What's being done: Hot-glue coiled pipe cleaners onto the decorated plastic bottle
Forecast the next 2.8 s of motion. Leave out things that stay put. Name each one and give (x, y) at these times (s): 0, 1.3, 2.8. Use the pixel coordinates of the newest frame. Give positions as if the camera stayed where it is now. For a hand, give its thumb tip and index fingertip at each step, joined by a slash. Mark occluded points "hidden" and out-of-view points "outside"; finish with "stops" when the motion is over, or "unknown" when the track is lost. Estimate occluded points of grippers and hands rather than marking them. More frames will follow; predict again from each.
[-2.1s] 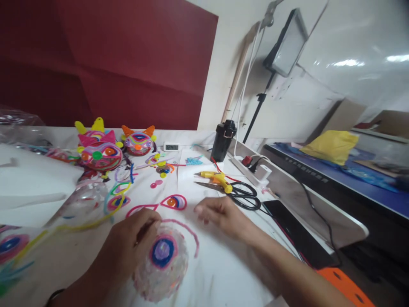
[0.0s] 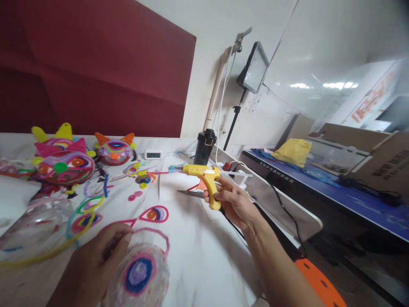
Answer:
yellow hot glue gun: (204, 174) (230, 263) (222, 229)
short pink pipe cleaner: (157, 231) (169, 240) (190, 241)
clear plastic bottle dome with blue and pink coil: (137, 278) (137, 278) (143, 297)
left hand: (129, 235)/(131, 236) (132, 252)/(131, 260) outside/(143, 251)
right hand: (214, 196)/(212, 180) (219, 274)/(213, 256) (200, 245)/(205, 238)

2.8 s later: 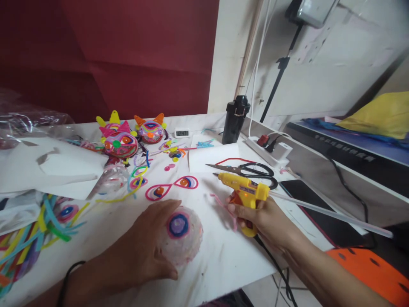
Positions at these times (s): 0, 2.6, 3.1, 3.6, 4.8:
yellow hot glue gun: (247, 189) hidden (239, 226) stops
left hand: (176, 274)/(177, 206) (184, 264)/(185, 209) (185, 261)/(184, 209) (184, 259)/(184, 209) (181, 247)/(183, 209)

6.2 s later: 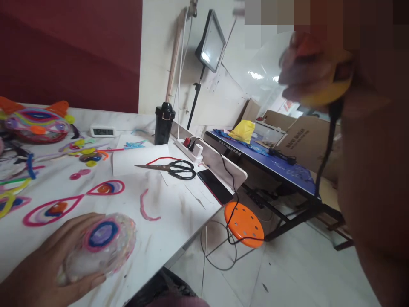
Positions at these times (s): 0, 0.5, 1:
clear plastic bottle dome with blue and pink coil: hidden (106, 245) (106, 253)

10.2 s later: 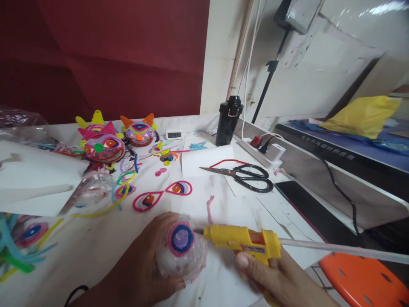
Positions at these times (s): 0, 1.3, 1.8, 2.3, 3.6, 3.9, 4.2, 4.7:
yellow hot glue gun: (246, 241) (240, 233) (234, 227) (237, 233) (244, 241) (240, 234) (240, 233) (243, 231)
left hand: (181, 280)/(180, 220) (180, 278)/(178, 220) (179, 272)/(176, 220) stops
right hand: (234, 248)/(239, 270) (231, 239)/(224, 250) (224, 232)/(221, 246) (224, 239)/(230, 258) (234, 246)/(221, 254) (222, 246)/(221, 251) (224, 241)/(216, 243) (233, 236)/(220, 241)

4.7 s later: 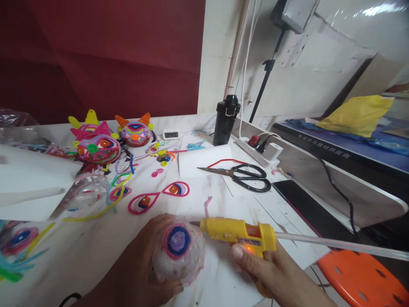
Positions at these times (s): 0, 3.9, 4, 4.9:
left hand: (174, 278)/(175, 222) (179, 291)/(184, 222) (178, 292)/(183, 222) (182, 288)/(184, 221)

